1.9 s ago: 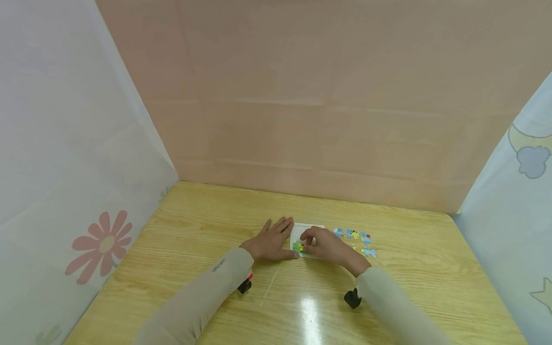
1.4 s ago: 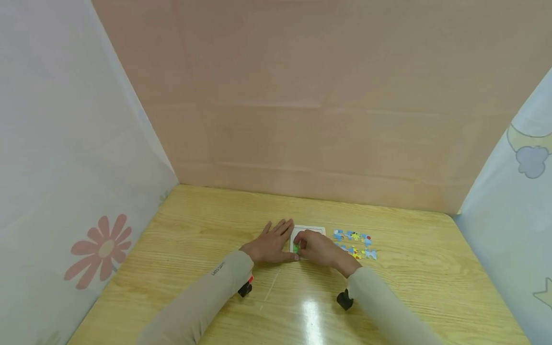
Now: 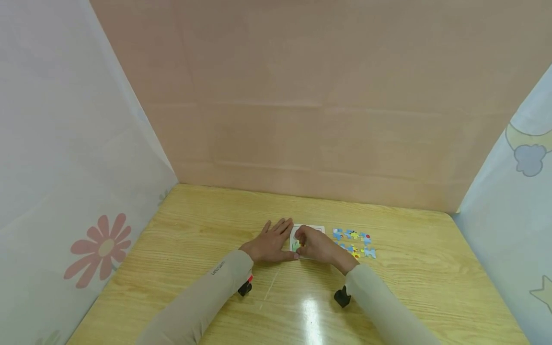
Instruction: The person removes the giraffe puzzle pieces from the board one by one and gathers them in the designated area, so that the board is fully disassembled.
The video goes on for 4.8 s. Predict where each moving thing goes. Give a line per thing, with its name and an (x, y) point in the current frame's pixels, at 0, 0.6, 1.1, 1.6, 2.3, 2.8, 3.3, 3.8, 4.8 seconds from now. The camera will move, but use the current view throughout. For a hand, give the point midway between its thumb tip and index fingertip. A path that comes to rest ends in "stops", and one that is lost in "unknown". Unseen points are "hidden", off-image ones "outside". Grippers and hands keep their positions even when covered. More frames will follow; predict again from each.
green corner puzzle piece with yellow patch: (297, 245) (297, 248) (305, 252) (328, 262) (337, 264) stops
right hand: (299, 249) (300, 247) (309, 250) (332, 261) (342, 263) (345, 266) (338, 254) (315, 253) (314, 254)

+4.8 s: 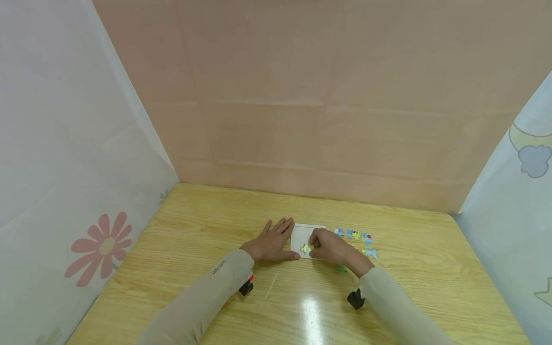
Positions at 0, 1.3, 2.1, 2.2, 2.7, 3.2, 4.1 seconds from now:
green puzzle piece with giraffe legs: (306, 249) (307, 248) (318, 246) (323, 247) (347, 257) (357, 267) (359, 270)
right hand: (314, 254) (315, 251) (329, 249) (333, 250) (356, 259) (367, 271) (364, 267)

